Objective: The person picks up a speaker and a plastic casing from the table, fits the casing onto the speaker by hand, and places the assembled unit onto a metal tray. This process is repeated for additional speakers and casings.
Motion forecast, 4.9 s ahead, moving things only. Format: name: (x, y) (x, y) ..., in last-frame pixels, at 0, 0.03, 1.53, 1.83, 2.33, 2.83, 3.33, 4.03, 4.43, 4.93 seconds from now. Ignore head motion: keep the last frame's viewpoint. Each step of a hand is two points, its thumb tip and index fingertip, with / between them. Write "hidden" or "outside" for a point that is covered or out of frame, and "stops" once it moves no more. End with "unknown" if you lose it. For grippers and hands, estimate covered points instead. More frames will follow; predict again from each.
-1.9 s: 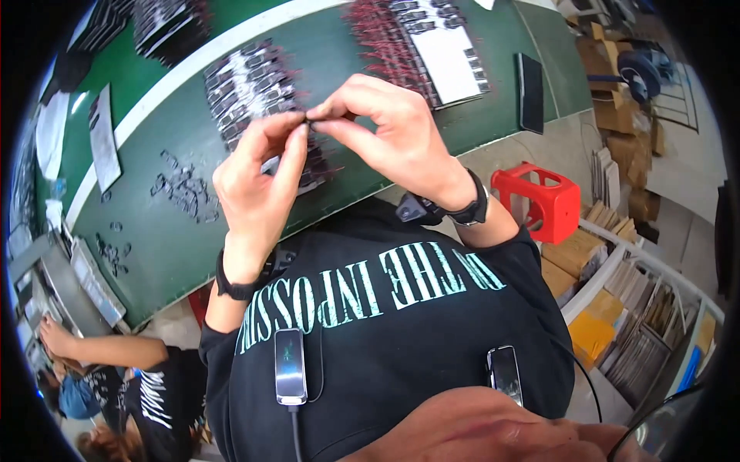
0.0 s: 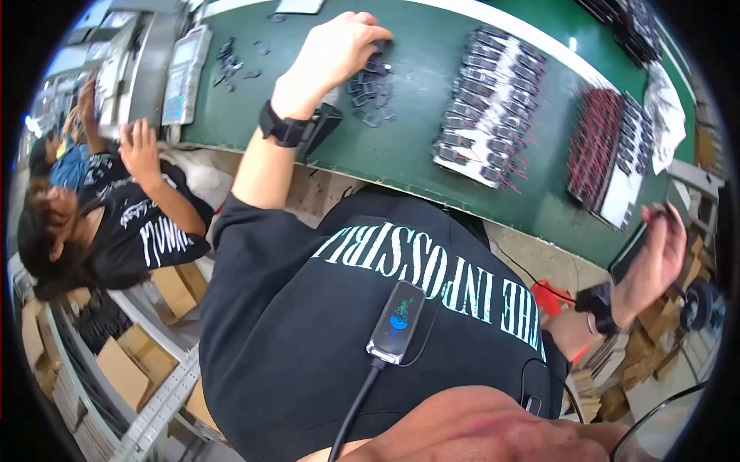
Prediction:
black plastic casing: (379, 46) (379, 46) (530, 104) (527, 105) (529, 116) (523, 125) (611, 175) (614, 170) hidden hidden
small wired speaker: (659, 211) (655, 201) (539, 113) (531, 107) (531, 117) (524, 127) (611, 175) (614, 170) hidden hidden
small wired speaker: hidden hidden hidden hidden hidden hidden hidden hidden (637, 210) (659, 216)
left hand: (366, 42)/(373, 33) (375, 42)/(383, 32) (527, 101)/(533, 96) (528, 105)/(532, 99) (529, 115)/(534, 110) (527, 135)/(528, 124) (523, 139)/(536, 125) (469, 77)/(477, 86) (342, 29)/(348, 34) (367, 65)/(369, 55)
right hand: (664, 223)/(665, 209) (658, 216)/(659, 201) (548, 129)/(553, 114) (544, 125)/(546, 110) (546, 128)/(546, 112) (544, 145)/(554, 126) (624, 184)/(627, 176) (640, 212)/(644, 202) (637, 214)/(641, 205) (661, 222)/(661, 210)

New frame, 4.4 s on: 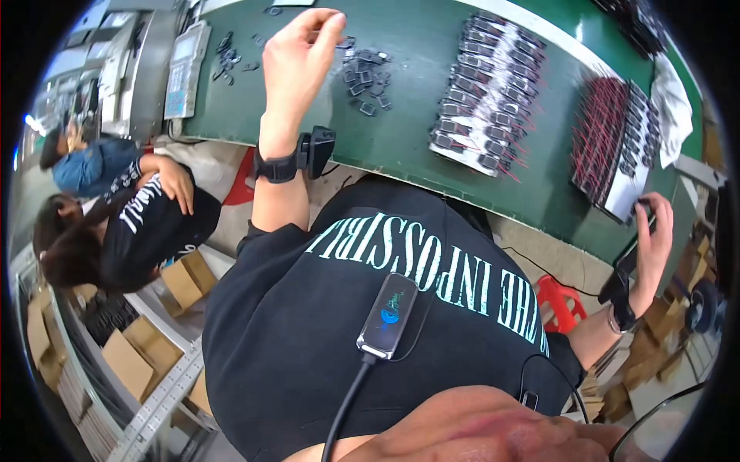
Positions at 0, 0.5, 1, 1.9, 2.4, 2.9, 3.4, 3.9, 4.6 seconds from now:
black plastic casing: hidden (367, 49) (449, 43) (523, 124) (526, 131) (529, 120) (525, 121) (599, 159) (634, 198)
small wired speaker: (643, 204) (666, 210) (616, 155) (533, 125) (530, 132) (532, 121) (527, 122) (599, 159) (634, 198)
left hand: (333, 16)/(341, 22) (362, 53)/(364, 42) (432, 43)/(432, 34) (510, 127)/(526, 110) (513, 134)/(525, 113) (518, 123)/(530, 104) (516, 124)/(527, 111) (527, 144)/(546, 124) (503, 128)/(522, 117)
right hand: (643, 208)/(647, 199) (668, 216)/(668, 204) (617, 164)/(614, 149) (545, 136)/(545, 120) (543, 141)/(540, 128) (546, 128)/(541, 117) (537, 126)/(536, 108) (613, 181)/(618, 168) (653, 193)/(656, 183)

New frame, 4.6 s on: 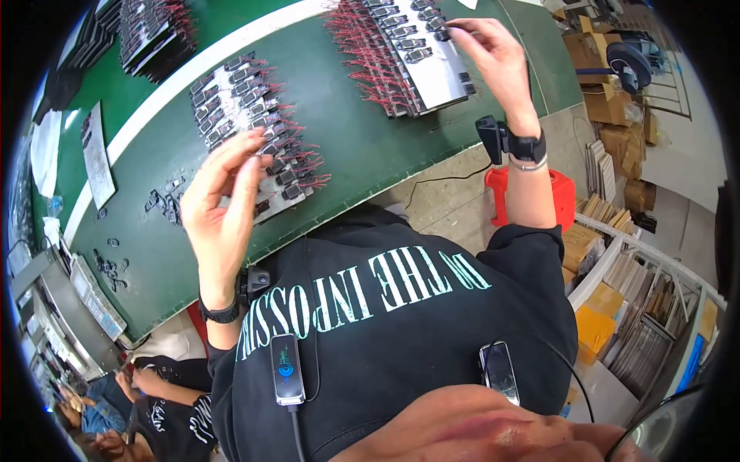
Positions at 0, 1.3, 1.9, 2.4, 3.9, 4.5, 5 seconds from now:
black plastic casing: hidden (220, 155) (288, 128) (286, 137) (459, 58) stops
small wired speaker: hidden (396, 95) (294, 125) (289, 135) (459, 58) stops
left hand: (245, 162)/(251, 137) (223, 176)/(205, 165) (287, 145)/(277, 122) (284, 155)/(269, 134) (266, 184)/(270, 162) (170, 201)/(163, 193) (216, 205)/(205, 206)
right hand: (458, 35)/(453, 24) (400, 112)/(383, 94) (301, 131)/(290, 119) (293, 138)/(285, 126) (483, 62)/(478, 51) (490, 97)/(488, 87) (500, 95)/(499, 82)

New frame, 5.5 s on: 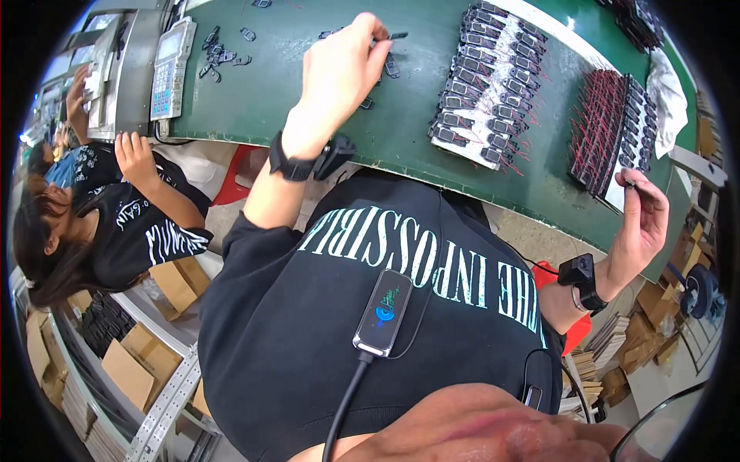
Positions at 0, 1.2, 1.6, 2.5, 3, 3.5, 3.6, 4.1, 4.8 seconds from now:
metal tray of speakers: (634, 136) (634, 136) (634, 136) (634, 136) (634, 136) (634, 136) (634, 136) (638, 164) (645, 154)
black plastic casing: (397, 37) (494, 81) (503, 91) (515, 108) (630, 189) (632, 181) hidden hidden hidden
small wired speaker: (630, 182) (498, 83) (504, 92) (516, 110) (630, 189) (632, 181) hidden hidden hidden
left hand: (387, 52)/(377, 42) (499, 96)/(502, 66) (506, 108)/(503, 82) (512, 116)/(517, 92) (504, 98)/(514, 74) (463, 73)/(474, 59) (457, 66)/(467, 53) (453, 36)/(464, 24) (625, 169)/(620, 169)
right hand: (630, 190)/(634, 180) (521, 93)/(521, 77) (523, 101)/(521, 84) (553, 136)/(558, 123) (636, 193)/(636, 189) (635, 203)/(642, 205) (614, 195)/(634, 199) (613, 193)/(649, 201) (618, 189)/(655, 200)

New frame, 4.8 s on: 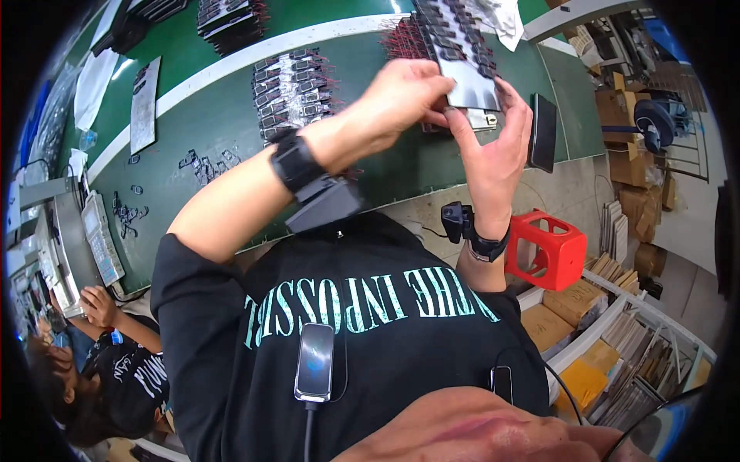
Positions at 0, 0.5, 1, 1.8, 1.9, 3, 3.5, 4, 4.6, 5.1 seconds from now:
metal tray of speakers: (460, 55) (288, 118) (296, 122) (291, 131) stops
black plastic casing: hidden (268, 122) (283, 126) hidden hidden (270, 137) stops
small wired speaker: hidden (264, 123) (280, 127) hidden hidden (266, 138) stops
small wired speaker: hidden (264, 136) (277, 140) hidden hidden (269, 150) stops
black plastic casing: hidden (311, 122) (322, 131) hidden hidden (312, 138) stops
small wired speaker: hidden (311, 122) (322, 131) hidden hidden (312, 138) stops
black plastic casing: hidden (314, 137) (325, 145) hidden hidden (310, 153) stops
small wired speaker: hidden (314, 137) (325, 145) hidden hidden (310, 153) stops
black plastic casing: hidden hidden hidden hidden hidden (239, 109) (287, 106) (299, 111) (300, 119) (307, 128)
small wired speaker: hidden hidden hidden hidden hidden (465, 9) (302, 101) (302, 110) (302, 118) (308, 128)
left hand: (454, 85)/(458, 89) (258, 168)/(278, 155) (275, 169)/(291, 158) (190, 162)/(188, 148) (188, 168)/(186, 154) (224, 113)/(228, 108) (276, 112)/(279, 109) (287, 117)/(293, 112) (290, 123)/(296, 118) (294, 130)/(303, 124)
right hand: (460, 107)/(504, 82) (479, 112)/(499, 90) (475, 105)/(486, 84) (529, 89)/(525, 74) (531, 81)/(526, 67) (472, 10)/(471, 3) (320, 109)/(313, 94) (318, 110)/(312, 98) (315, 120)/(312, 110) (319, 126)/(315, 113)

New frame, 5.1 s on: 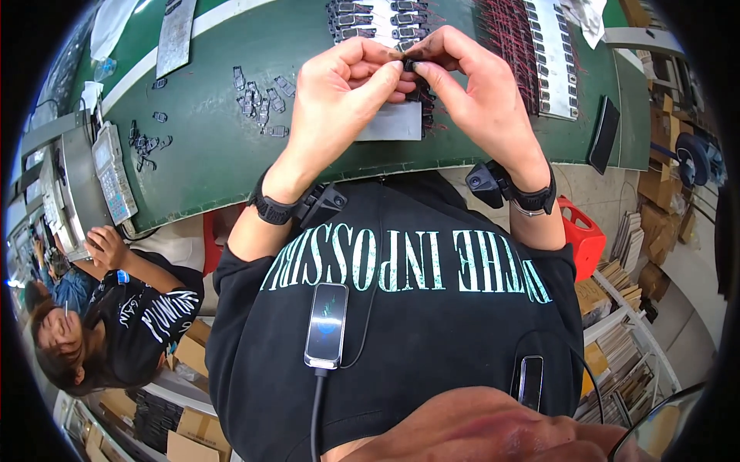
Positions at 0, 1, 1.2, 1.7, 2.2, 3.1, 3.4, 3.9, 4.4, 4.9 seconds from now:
black plastic casing: (408, 65) (412, 110) (412, 110) hidden hidden hidden hidden hidden hidden hidden
small wired speaker: (409, 65) (412, 110) (412, 110) hidden hidden hidden hidden hidden hidden hidden
black plastic casing: hidden hidden hidden hidden (277, 77) (269, 64) (406, 59) (362, 68) (364, 68) (367, 83)
small wired speaker: hidden hidden hidden hidden (559, 3) (598, 31) (448, 56) (377, 54) (369, 67) (370, 82)
left hand: (393, 62)/(400, 58) (225, 76)/(229, 87) (274, 89)/(263, 95) (290, 96)/(273, 96) (273, 86)/(271, 78) (272, 76)/(266, 63) (391, 66)/(389, 43) (363, 81)/(372, 48) (366, 83)/(372, 45) (364, 92)/(372, 44)
right hand: (421, 66)/(417, 50) (497, 97)/(494, 80) (616, 90)/(615, 73) (629, 59)/(626, 49) (568, 10)/(564, 0) (606, 38)/(598, 23) (458, 69)/(448, 56) (389, 62)/(381, 44) (388, 62)/(380, 51) (380, 83)/(376, 65)

